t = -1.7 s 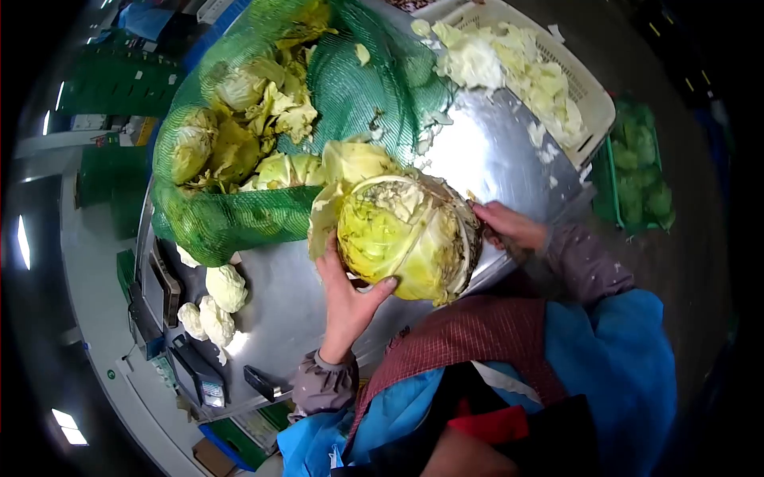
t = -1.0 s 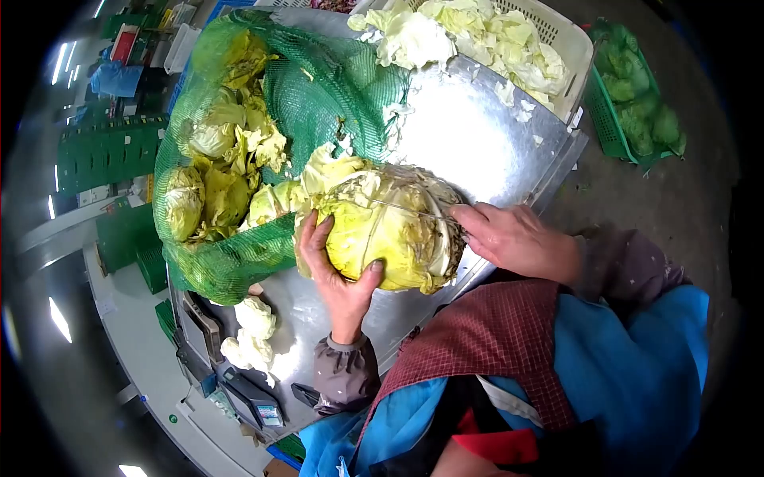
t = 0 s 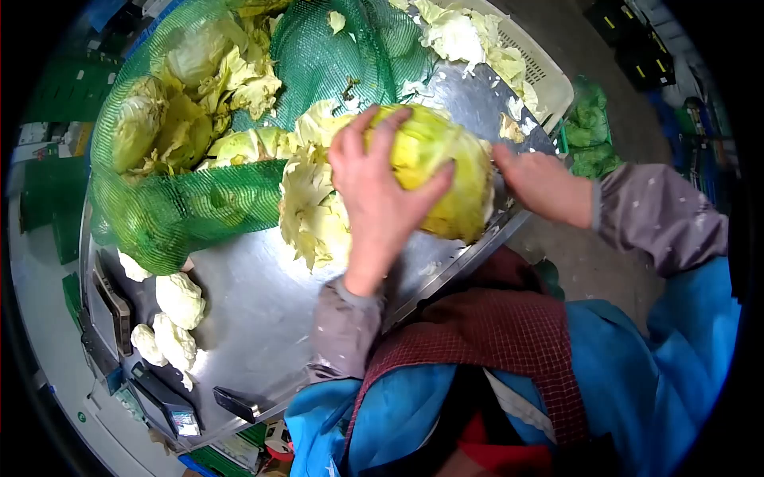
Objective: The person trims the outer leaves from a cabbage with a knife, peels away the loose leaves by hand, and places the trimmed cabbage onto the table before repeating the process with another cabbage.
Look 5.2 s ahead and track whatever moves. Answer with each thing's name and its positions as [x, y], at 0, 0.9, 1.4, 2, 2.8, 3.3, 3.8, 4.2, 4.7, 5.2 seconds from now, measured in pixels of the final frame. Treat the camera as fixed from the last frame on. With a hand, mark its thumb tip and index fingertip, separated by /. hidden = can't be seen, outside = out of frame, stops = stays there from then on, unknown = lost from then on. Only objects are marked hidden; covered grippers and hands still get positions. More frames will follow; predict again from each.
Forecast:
large cabbage: [427, 171] [383, 140] [371, 128] [397, 160] [382, 147] [384, 134] [427, 119] [387, 205] [358, 234] [456, 163]
curved knife: hidden hidden hidden hidden hidden hidden hidden hidden [390, 158] [442, 99]
left hand: [440, 169]/[405, 118] [342, 86]/[339, 77] [312, 72]/[323, 74] [330, 92]/[346, 97] [374, 149]/[343, 95] [369, 112]/[339, 73] [418, 105]/[386, 63] [411, 270]/[369, 235] [353, 258]/[276, 260] [470, 183]/[390, 156]
right hand: [516, 182]/[510, 163] [470, 161]/[457, 137] [444, 153]/[436, 138] [468, 178]/[466, 173] [444, 153]/[432, 134] [460, 158]/[451, 144] [406, 134]/[395, 121] [448, 106]/[446, 102] [435, 180]/[412, 156] [499, 130]/[476, 101]

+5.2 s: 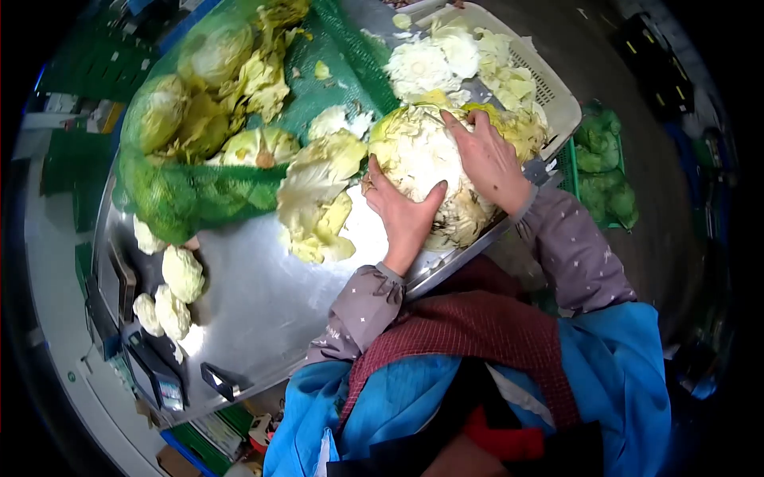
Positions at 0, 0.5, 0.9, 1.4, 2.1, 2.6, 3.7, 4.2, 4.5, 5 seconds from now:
large cabbage: [427, 171] [432, 164] [415, 156] [410, 150] [403, 128] [410, 135] [398, 137] [399, 143] [395, 144] [400, 149]
curved knife: [422, 111] [462, 82] [521, 117] [479, 83] [417, 45] hidden [464, 63] [408, 100] [383, 115] [392, 68]
left hand: [441, 189]/[367, 161] [419, 187]/[363, 146] [392, 151]/[351, 118] [451, 184]/[405, 139] [433, 176]/[401, 126] [428, 188]/[394, 146] [401, 183]/[391, 138] [460, 189]/[454, 157] [457, 183]/[454, 156] [446, 204]/[450, 180]
right hand: [469, 140]/[448, 113] [474, 103]/[470, 83] [517, 139]/[523, 117] [447, 127]/[415, 108] [416, 60]/[411, 40] [487, 97]/[487, 74] [465, 90]/[473, 70] [436, 112]/[413, 96] [420, 108]/[385, 105] [416, 87]/[400, 64]

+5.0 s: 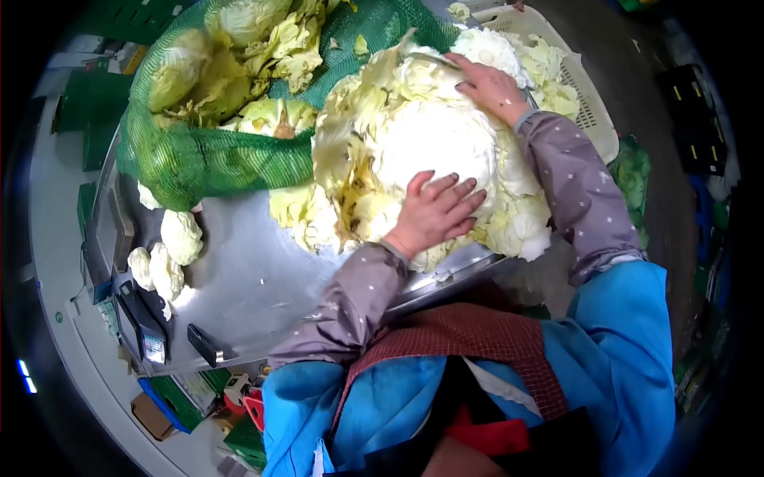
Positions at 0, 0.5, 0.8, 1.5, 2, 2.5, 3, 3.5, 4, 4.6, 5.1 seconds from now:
large cabbage: [434, 153] [454, 166] [452, 162] [454, 162] [456, 162] [458, 153] [457, 158] [453, 162] [414, 208] [362, 252] [347, 258]
curved knife: [442, 61] [490, 97] [435, 161] [358, 98] [455, 126] [457, 85] [498, 109] [483, 100] [376, 160] [402, 156] [419, 155]
left hand: [470, 223]/[481, 200] [498, 225]/[506, 195] [489, 217]/[505, 193] [488, 207]/[502, 187] [473, 197]/[433, 146] [472, 198]/[428, 146] [469, 199]/[429, 148] [460, 203]/[423, 156] [436, 198]/[362, 146] [350, 259]/[296, 213] [298, 279]/[308, 244]
right hand: [464, 87]/[451, 58] [518, 136]/[500, 105] [485, 148]/[442, 146] [381, 94]/[355, 88] [492, 140]/[467, 121] [478, 112]/[464, 79] [494, 140]/[505, 122] [485, 124]/[489, 111] [408, 160]/[418, 148] [451, 148]/[455, 111] [419, 199]/[407, 155]

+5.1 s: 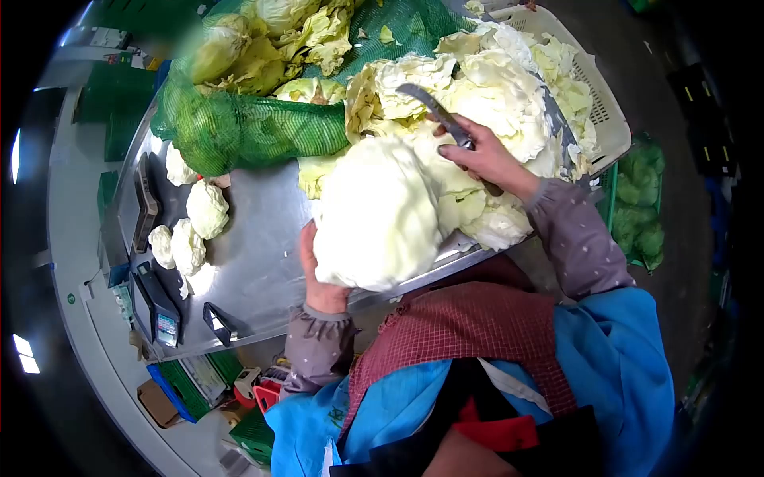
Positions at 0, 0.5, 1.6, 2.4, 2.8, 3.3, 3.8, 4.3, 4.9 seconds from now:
large cabbage: [376, 215] [451, 184] [440, 200] [452, 192] [469, 182] [470, 186] [473, 195] [471, 198] [418, 112]
curved knife: [444, 119] [499, 144] [506, 91] [521, 144] [481, 160] [452, 148] [515, 83] [521, 114] [561, 113]
left hand: [328, 229]/[338, 203] [412, 183]/[411, 173] [393, 197]/[407, 182] [416, 208]/[401, 178] [456, 179]/[431, 152] [468, 184]/[435, 152] [448, 204]/[418, 177] [445, 202]/[422, 181] [308, 188]/[357, 122]
right hand: [445, 158]/[433, 121] [494, 165]/[500, 183] [500, 111]/[503, 76] [508, 188]/[516, 152] [527, 182]/[495, 161] [498, 132]/[462, 122] [529, 117]/[520, 88] [527, 152]/[532, 113] [537, 213]/[497, 109]

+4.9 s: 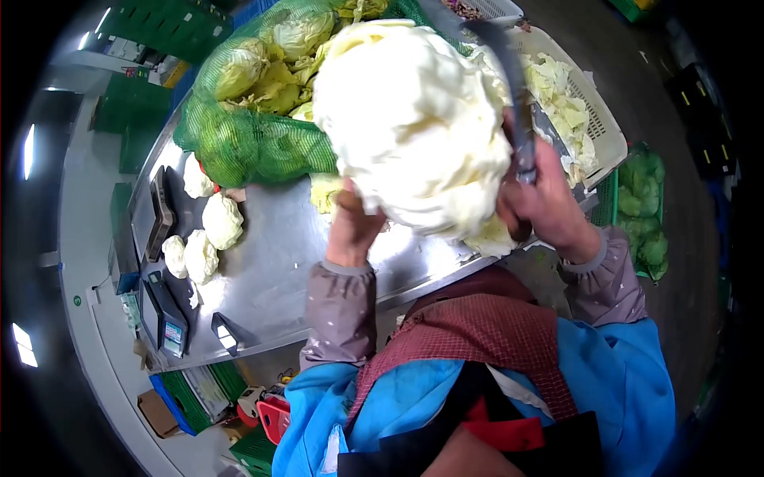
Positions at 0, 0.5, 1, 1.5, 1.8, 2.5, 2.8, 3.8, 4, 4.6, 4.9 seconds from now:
large cabbage: [412, 125] [418, 176] [446, 170] [446, 188] [447, 189] [441, 170] [455, 144] [353, 203] [328, 223] [277, 245] [206, 261]
curved knife: [518, 107] [566, 98] [514, 131] [460, 148] [456, 141] [546, 92] [494, 114] [383, 109] [305, 172] [268, 207] [330, 157]
left hand: [319, 186]/[362, 136] [349, 185]/[403, 164] [394, 166]/[391, 150] [438, 192]/[408, 180] [437, 197]/[410, 185] [387, 203]/[416, 193] [449, 191]/[407, 142] [301, 238]/[319, 214] [279, 264]/[297, 236] [247, 281]/[253, 263] [189, 285]/[196, 269]
right hand: [498, 182]/[472, 115] [518, 144]/[510, 116] [500, 144]/[497, 133] [493, 175]/[474, 146] [487, 155]/[473, 132] [533, 118]/[536, 112] [502, 142]/[502, 109] [376, 159]/[373, 145] [314, 217]/[316, 178] [271, 240]/[275, 216] [333, 189]/[343, 181]

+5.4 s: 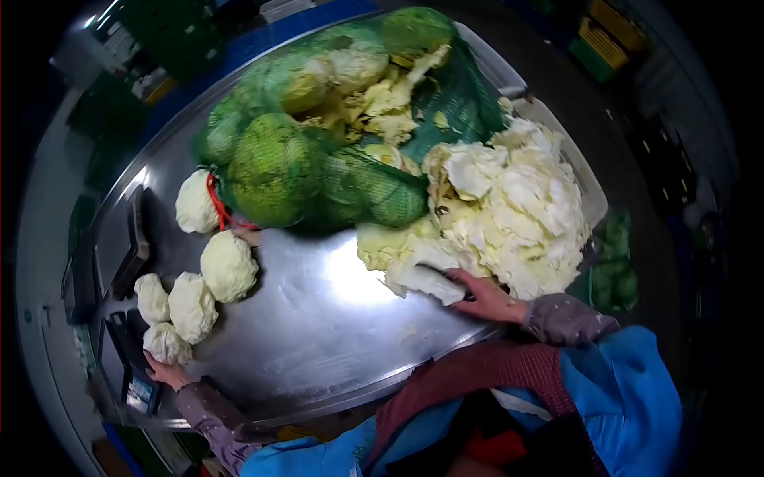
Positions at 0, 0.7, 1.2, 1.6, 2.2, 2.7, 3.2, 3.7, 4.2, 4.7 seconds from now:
curved knife: [446, 278] hidden hidden [439, 144] [524, 215] [512, 251] [513, 231] [525, 227] hidden hidden
small pale green cabbage: [389, 173] [389, 173] [393, 181] [405, 170] [490, 262] [501, 255] [496, 253] [490, 265] [510, 256] [509, 258]
green mesh sack: [346, 119] [344, 128] [342, 136] [340, 151] stops
pile of loose cabbage leaves: [507, 215] [528, 153] [538, 141] stops
left hand: [158, 347]/[140, 352] [423, 160]/[424, 132] [395, 197]/[366, 199] [426, 202]/[376, 183] [484, 258]/[450, 253] [515, 264]/[456, 245] [503, 274]/[454, 248] [489, 271]/[449, 257] [512, 254]/[474, 235] [518, 265]/[471, 243]
right hand: [456, 301]/[449, 265] [547, 224]/[544, 211] [507, 152]/[506, 131] [434, 157]/[428, 154] [531, 239]/[524, 214] [536, 266]/[532, 257] [526, 249]/[523, 238] [536, 240]/[533, 221] [553, 247]/[543, 230] [543, 250]/[534, 231]

